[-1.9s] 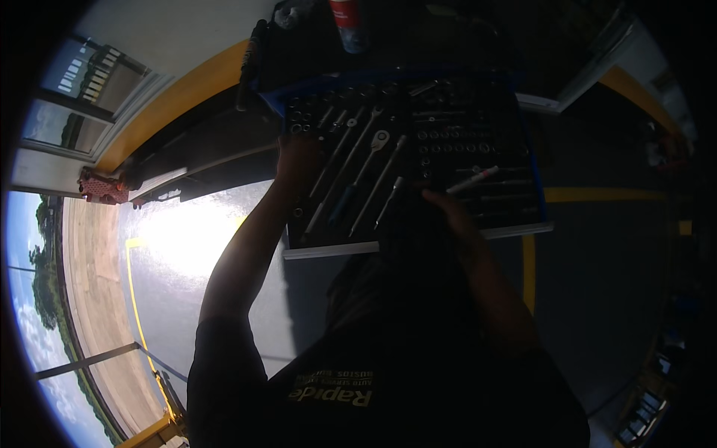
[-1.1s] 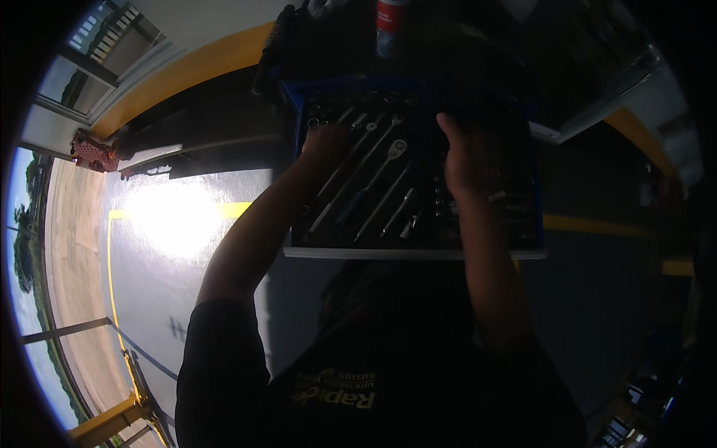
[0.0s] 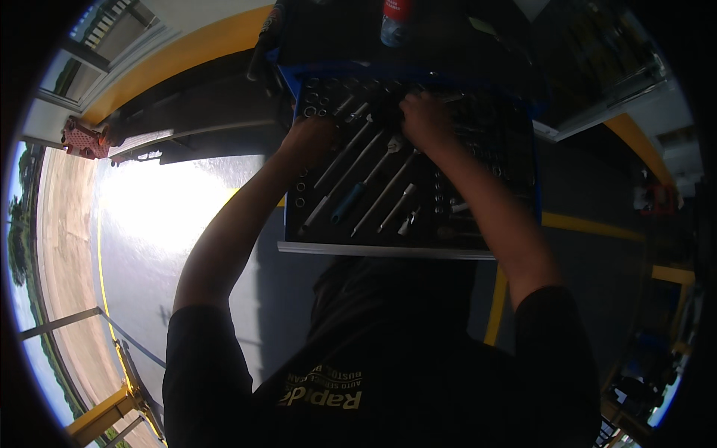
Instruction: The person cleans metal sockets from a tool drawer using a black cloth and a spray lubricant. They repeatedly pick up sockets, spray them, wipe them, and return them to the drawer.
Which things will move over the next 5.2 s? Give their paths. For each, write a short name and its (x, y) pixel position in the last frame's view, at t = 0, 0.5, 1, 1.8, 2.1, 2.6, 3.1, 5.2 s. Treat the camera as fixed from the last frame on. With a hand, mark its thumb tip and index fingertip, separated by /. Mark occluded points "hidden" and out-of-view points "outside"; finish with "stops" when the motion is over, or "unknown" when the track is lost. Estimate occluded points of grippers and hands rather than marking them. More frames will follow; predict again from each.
black cloth: (392, 115) (315, 207) (337, 197) (291, 216) (292, 211) (286, 192) (344, 211) (360, 230)
chrome socket adapter: hidden hidden hidden (337, 99) (339, 96) (302, 151) hidden (366, 217)
left hand: (331, 145)/(334, 145) (333, 140)/(335, 132) (312, 200)/(323, 181) (307, 196)/(293, 181) (309, 189)/(295, 178) (328, 170)/(311, 147) (329, 183)/(349, 173) (345, 188)/(382, 179)
right hand: (406, 117)/(403, 110) (312, 239)/(307, 229) (372, 178)/(358, 170) (335, 107)/(336, 95) (336, 105)/(336, 96) (310, 152)/(300, 138) (356, 202)/(353, 164) (375, 235)/(378, 195)

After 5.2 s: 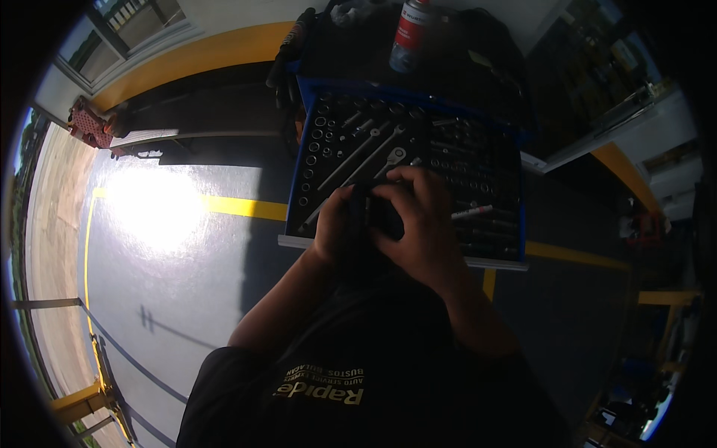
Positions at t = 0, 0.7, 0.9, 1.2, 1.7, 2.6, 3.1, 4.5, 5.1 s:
black cloth: (361, 224) (355, 227) (340, 247) (328, 255) (333, 264) (357, 255) (353, 260) (353, 260) (340, 274)
chrome socket adapter: (369, 211) (391, 198) (330, 222) (319, 222) (349, 244) hidden hidden hidden hidden
left hand: (351, 184)/(384, 180) (351, 228)/(358, 221) (318, 231)/(331, 226) (312, 231)/(328, 225) (340, 238)/(351, 241) (353, 236)/(355, 221) (345, 247)/(347, 236) (345, 243)/(358, 240) (340, 257)/(348, 255)
right hand: (374, 228)/(381, 190) (383, 211)/(385, 190) (344, 224)/(339, 205) (333, 232)/(321, 214) (355, 246)/(353, 229) (359, 222)/(376, 234) (361, 246)/(361, 227) (364, 241)/(356, 229) (365, 261)/(352, 245)

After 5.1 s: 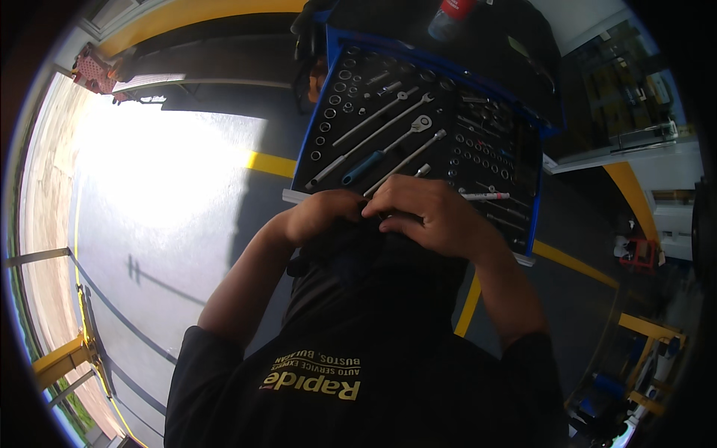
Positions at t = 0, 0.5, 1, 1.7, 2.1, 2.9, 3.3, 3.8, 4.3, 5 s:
black cloth: (347, 241) (337, 195) (344, 194) (338, 202) (316, 220) (312, 220) (295, 229) (308, 228) (296, 216) (341, 169)
chrome socket adapter: hidden (392, 195) (395, 185) (396, 181) hidden hidden (257, 162) (273, 168) (281, 165) (305, 151)
left hand: (350, 223)/(358, 221) (343, 167)/(366, 158) (339, 195)/(352, 159) (324, 213)/(337, 173) (317, 222)/(323, 184) (283, 208)/(307, 181) (270, 208)/(285, 185) (282, 203)/(298, 183) (264, 179)/(298, 163) (315, 128)/(344, 136)
right hand: (381, 231)/(370, 212) (409, 208)/(407, 185) (413, 196)/(406, 179) (389, 159)/(367, 146) (316, 192)/(317, 170) (286, 175)/(293, 165) (231, 191)/(223, 167) (255, 186)/(227, 163) (270, 180)/(252, 149) (424, 59)/(431, 48)

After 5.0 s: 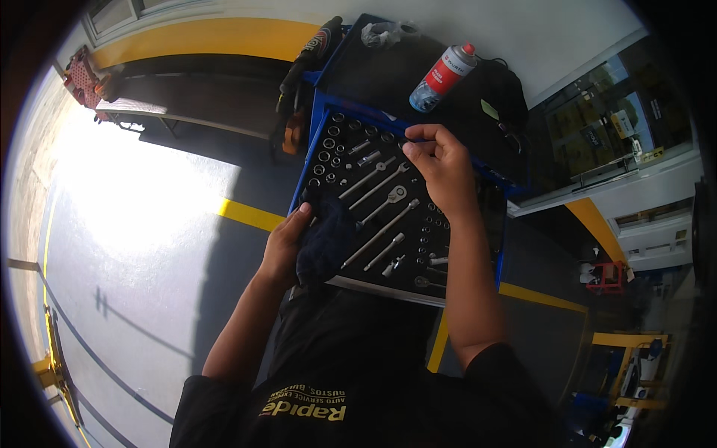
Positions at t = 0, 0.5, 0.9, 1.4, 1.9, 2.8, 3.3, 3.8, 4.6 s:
black cloth: (326, 241) (321, 225) (317, 219) (317, 213) (315, 219) (204, 248) (210, 249) (212, 253) (215, 256)
chrome socket adapter: (294, 223) (303, 214) (292, 205) (302, 205) (299, 210) (228, 242) (198, 257) stops
red and silver spray can: (443, 78) (443, 78) (471, 170) (354, 270) (361, 271) (247, 293) (252, 295) (254, 294) (260, 293)
left hand: (304, 201)/(329, 208) (283, 195)/(311, 196) (282, 186)/(312, 184) (295, 190)/(319, 195) (291, 192)/(312, 198) (181, 244)/(193, 238) (184, 246)/(200, 233) stops
right hand: (410, 142)/(416, 129) (442, 68)/(484, 52) (501, 152)/(508, 86) (333, 273)/(328, 220) (339, 270)/(338, 214) (221, 300)/(190, 263) (226, 302)/(197, 262) (227, 303)/(200, 260) (231, 299)/(204, 254)

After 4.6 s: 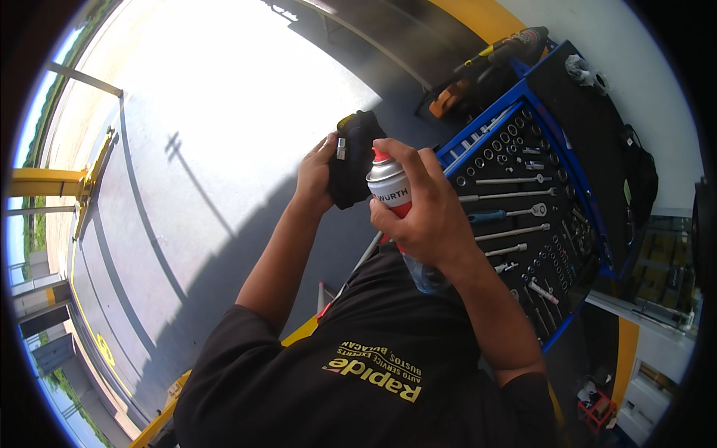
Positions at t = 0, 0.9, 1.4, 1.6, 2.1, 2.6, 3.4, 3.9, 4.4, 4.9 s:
black cloth: (356, 157) (362, 156) (380, 155) (396, 157) (418, 160) (497, 237) (529, 250) (533, 259) (520, 243) (515, 245)
chrome socket adapter: (341, 148) (342, 144) (346, 136) (374, 146) (449, 181) (516, 220) (569, 271) (549, 266) (529, 260) (521, 255)
red and silver spray can: (403, 216) (409, 222) (546, 184) (613, 161) (625, 157) stops
left hand: (330, 133)/(351, 132) (336, 130)/(358, 133) (344, 124)/(368, 123) (362, 122)/(385, 123) (401, 114)/(414, 112) (517, 199)/(518, 207) (537, 269)/(550, 247) (540, 245)/(537, 251) (528, 215)/(538, 227) (533, 210)/(535, 231)
right hand: (379, 204)/(383, 145) (386, 209)/(391, 149) (565, 158)/(604, 131) (623, 150)/(657, 157) (634, 146)/(659, 157) (510, 234)/(532, 208) (546, 280)/(576, 255) (522, 272)/(555, 248) (523, 265)/(546, 250) (515, 271)/(541, 250)

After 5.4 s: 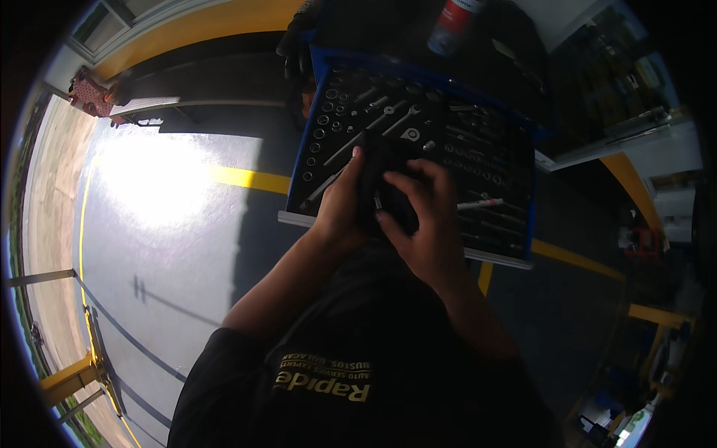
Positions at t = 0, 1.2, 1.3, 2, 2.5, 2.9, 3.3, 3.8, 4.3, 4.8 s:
black cloth: (381, 185) (359, 188) (360, 187) (368, 181) (367, 189) (349, 191) (357, 168) (360, 160) (362, 156) (398, 155)
chrome socket adapter: (378, 202) (374, 208) (375, 207) (398, 185) (364, 217) (380, 195) hidden hidden hidden hidden
red and silver spray can: (454, 21) (454, 21) (454, 21) (454, 21) (454, 21) (454, 21) (454, 21) (464, 25) (551, 176) (401, 213)
left hand: (356, 148)/(392, 150) (334, 160)/(376, 154) (332, 163)/(374, 152) (372, 193)/(383, 173) (372, 189)/(385, 184) (348, 225)/(354, 187) (349, 154)/(369, 157) (328, 137)/(351, 131) (344, 129)/(370, 127) (373, 130)/(395, 131)
right hand: (381, 214)/(388, 176) (374, 221)/(386, 199) (376, 220)/(389, 199) (398, 198)/(403, 177) (370, 224)/(372, 201) (389, 206)/(391, 189) (367, 194)/(368, 170) (450, 1)/outside (576, 161)/(625, 114) (388, 217)/(400, 168)

